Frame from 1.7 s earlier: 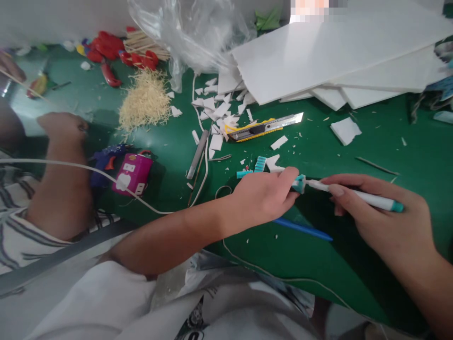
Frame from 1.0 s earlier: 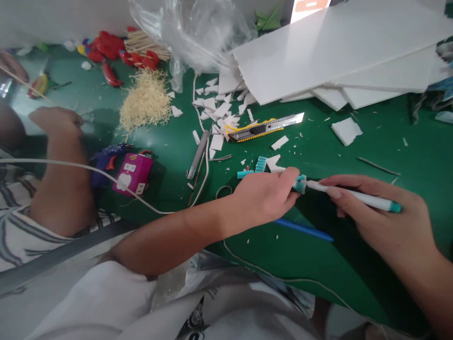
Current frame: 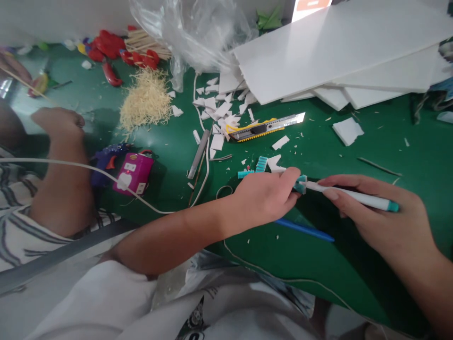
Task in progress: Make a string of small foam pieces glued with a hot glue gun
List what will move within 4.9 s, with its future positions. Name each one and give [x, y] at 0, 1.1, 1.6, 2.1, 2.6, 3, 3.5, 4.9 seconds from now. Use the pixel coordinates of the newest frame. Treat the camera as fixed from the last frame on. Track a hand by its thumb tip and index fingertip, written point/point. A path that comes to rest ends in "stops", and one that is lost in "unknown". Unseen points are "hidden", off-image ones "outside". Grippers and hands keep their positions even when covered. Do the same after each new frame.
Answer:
white marker with teal end: [350, 195] [349, 196] [347, 196] [347, 196] [347, 195] [346, 197] [345, 197] [374, 191]
right hand: [323, 187]/[320, 188] [324, 185]/[319, 187] [320, 188]/[318, 187] [319, 188]/[316, 189] [320, 188]/[317, 186] [320, 189]/[318, 190] [319, 189]/[316, 189] [349, 175]/[339, 181]

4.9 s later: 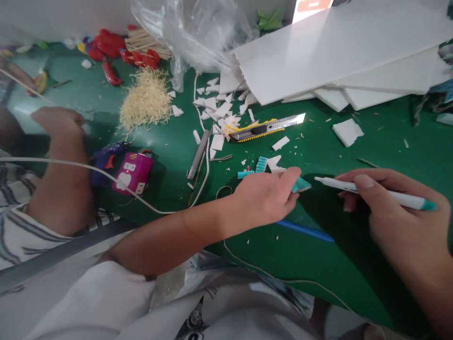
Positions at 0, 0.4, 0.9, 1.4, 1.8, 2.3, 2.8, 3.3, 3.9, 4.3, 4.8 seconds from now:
white marker with teal end: [374, 192] [372, 195] [368, 199] [364, 198] [364, 200] [366, 200] [367, 201] [369, 201] [360, 195] [356, 190] [355, 190]
right hand: [349, 176]/[339, 182] [345, 179]/[337, 183] [337, 183]/[332, 189] [339, 185]/[332, 189] [341, 185]/[333, 191] [342, 184]/[333, 190] [343, 183]/[334, 191] [342, 183]/[332, 192] [335, 180]/[329, 186] [333, 180]/[328, 183] [331, 180]/[326, 181]

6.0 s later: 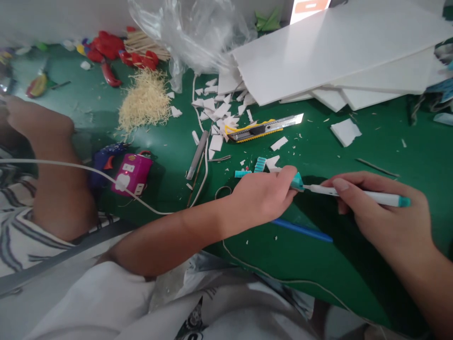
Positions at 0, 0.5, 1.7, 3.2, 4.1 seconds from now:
white marker with teal end: [355, 195] [351, 189] [353, 190] [371, 192] [366, 201]
left hand: [291, 190]/[287, 178] [291, 190]/[287, 178] [291, 190]/[288, 178] [296, 198]/[290, 176] [292, 197]/[286, 184]
right hand: [327, 178]/[324, 183] [328, 178]/[323, 181] [326, 178]/[325, 182] [347, 176]/[335, 181] [339, 185]/[331, 191]

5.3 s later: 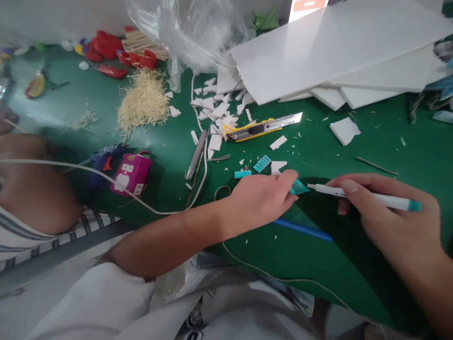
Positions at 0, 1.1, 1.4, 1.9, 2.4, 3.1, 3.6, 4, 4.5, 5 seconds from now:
right hand: [339, 181]/[330, 188] [338, 182]/[330, 191] [337, 182]/[329, 190] [336, 182]/[328, 191] [336, 181]/[328, 188] [336, 181]/[328, 189] [332, 181]/[326, 190] stops

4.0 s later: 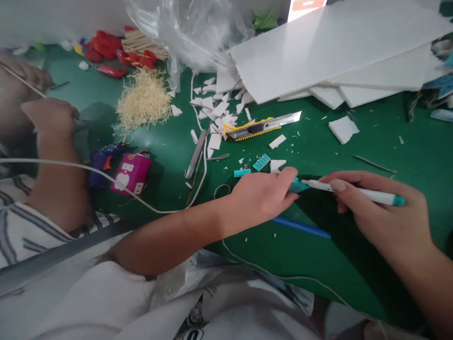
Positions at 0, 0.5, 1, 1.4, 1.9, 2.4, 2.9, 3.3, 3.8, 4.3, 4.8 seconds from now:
white marker with teal end: [352, 192] [353, 192] [357, 196] [357, 191] [360, 192] [362, 192] [363, 192] [363, 194] stops

